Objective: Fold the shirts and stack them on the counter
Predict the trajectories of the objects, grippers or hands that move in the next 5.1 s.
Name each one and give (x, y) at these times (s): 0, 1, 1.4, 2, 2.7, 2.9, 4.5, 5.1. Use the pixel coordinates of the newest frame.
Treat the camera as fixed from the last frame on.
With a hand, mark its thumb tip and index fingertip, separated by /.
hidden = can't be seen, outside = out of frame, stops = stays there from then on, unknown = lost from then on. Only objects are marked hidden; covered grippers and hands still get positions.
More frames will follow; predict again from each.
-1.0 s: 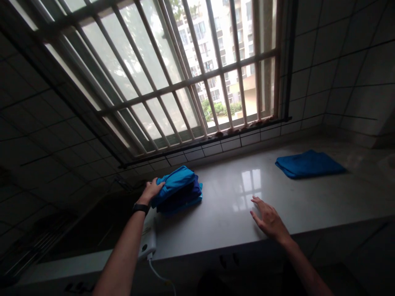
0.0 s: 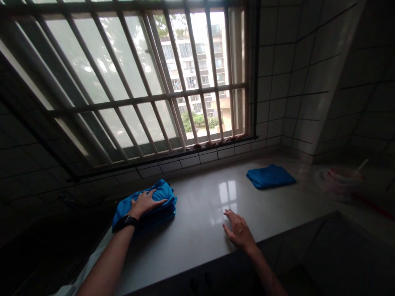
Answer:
blue shirt with white print: (270, 177) (270, 177) (270, 177) (270, 177) (269, 175) (268, 175) (202, 226) (215, 233)
left hand: (166, 198)/(156, 193) (198, 245)/(198, 249) (199, 248)/(201, 253) (198, 245)/(197, 251) (199, 245)/(198, 251) (199, 244)/(198, 251) (195, 240)/(196, 249) (198, 240)/(199, 232)
right hand: (226, 225)/(222, 214) (226, 225)/(222, 216) (228, 226)/(223, 220) (230, 220)/(224, 213) (255, 179)/(258, 175) (259, 180)/(261, 177) (211, 152)/(210, 157) (219, 225)/(215, 223)

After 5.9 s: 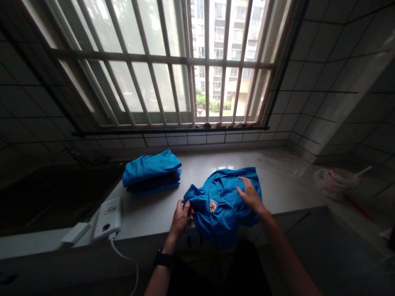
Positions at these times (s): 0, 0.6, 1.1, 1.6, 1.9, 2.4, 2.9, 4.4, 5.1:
blue shirt with white print: (225, 201) (228, 202) (228, 202) (229, 204) stops
left hand: (191, 200)/(188, 205) (197, 207)/(190, 195) (201, 212)/(201, 202) (210, 230)/(211, 209) (210, 227)/(212, 209) (208, 225)/(212, 209) stops
right hand: (237, 187)/(236, 179) (226, 199)/(229, 198) (229, 198)/(230, 201) (238, 191)/(237, 194) (234, 193)/(233, 195) (234, 194)/(232, 194) (235, 194)/(232, 194) (234, 194)/(231, 191) (234, 194)/(231, 191)

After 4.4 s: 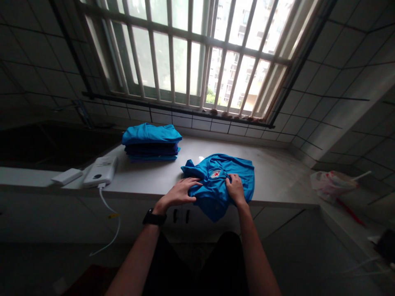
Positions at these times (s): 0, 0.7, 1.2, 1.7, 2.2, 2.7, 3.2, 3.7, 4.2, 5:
blue shirt with white print: (220, 182) (220, 182) (219, 181) (220, 182) (219, 183) (192, 213) (206, 194) (196, 180) (201, 188) (201, 187)
left hand: (195, 199)/(202, 186) (195, 199)/(202, 186) (196, 200)/(203, 186) (196, 199)/(202, 186) (191, 179)/(196, 180) (189, 178)/(189, 181) (195, 187)/(193, 189) (189, 134)/(193, 129) (197, 170)/(195, 167) (200, 167)/(194, 163)
right hand: (227, 178)/(225, 175) (227, 178)/(225, 176) (227, 178)/(225, 176) (227, 178)/(224, 176) (223, 185)/(220, 182) (193, 200)/(198, 180) (216, 150)/(219, 153) (236, 149)/(236, 138) (238, 162)/(238, 162) (222, 167)/(228, 160)

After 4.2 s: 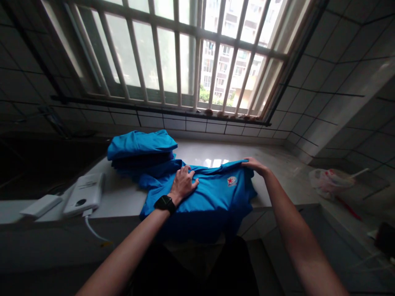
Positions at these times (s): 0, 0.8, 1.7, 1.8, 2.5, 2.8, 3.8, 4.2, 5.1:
blue shirt with white print: (202, 197) (202, 195) (203, 194) (203, 194) (202, 195) (202, 193) (208, 195) stops
left hand: (197, 178)/(194, 174) (199, 174)/(192, 170) (196, 171)/(193, 163) stops
right hand: (239, 166)/(238, 166) (222, 172)/(227, 163) (247, 168)/(249, 170) (249, 168)/(249, 167) (253, 169)/(260, 170) (261, 165)/(259, 160) unknown

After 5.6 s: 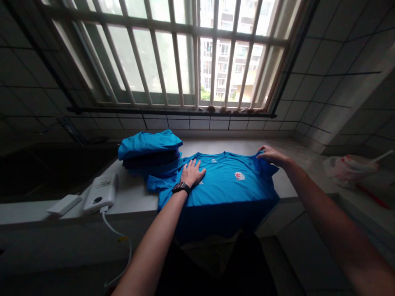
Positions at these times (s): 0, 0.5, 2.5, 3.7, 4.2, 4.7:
blue shirt with white print: (217, 190) (212, 191) (212, 194) (220, 194) (224, 194) (218, 194)
right hand: (255, 157)/(256, 153) (227, 175)/(225, 169) (225, 173)/(227, 165) (225, 172)/(227, 165) unknown

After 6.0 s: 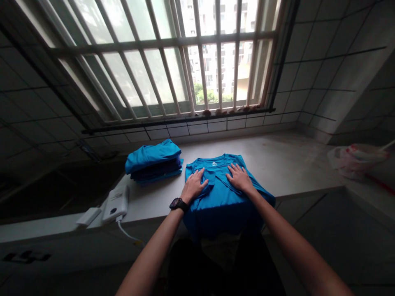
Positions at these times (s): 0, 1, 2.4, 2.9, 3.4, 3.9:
blue shirt with white print: (222, 192) (220, 188) (218, 189) (219, 187) (221, 181) (218, 178)
left hand: (207, 180)/(205, 170) (189, 170)/(189, 168) (176, 198)/(183, 193) (195, 187)/(196, 179) (197, 187)/(195, 178) (218, 199)/(213, 190)
right hand: (227, 174)/(228, 166) (237, 164)/(237, 154) (267, 196)/(257, 188) (248, 183)/(250, 174) (234, 190)/(238, 180) (239, 168)/(235, 163)

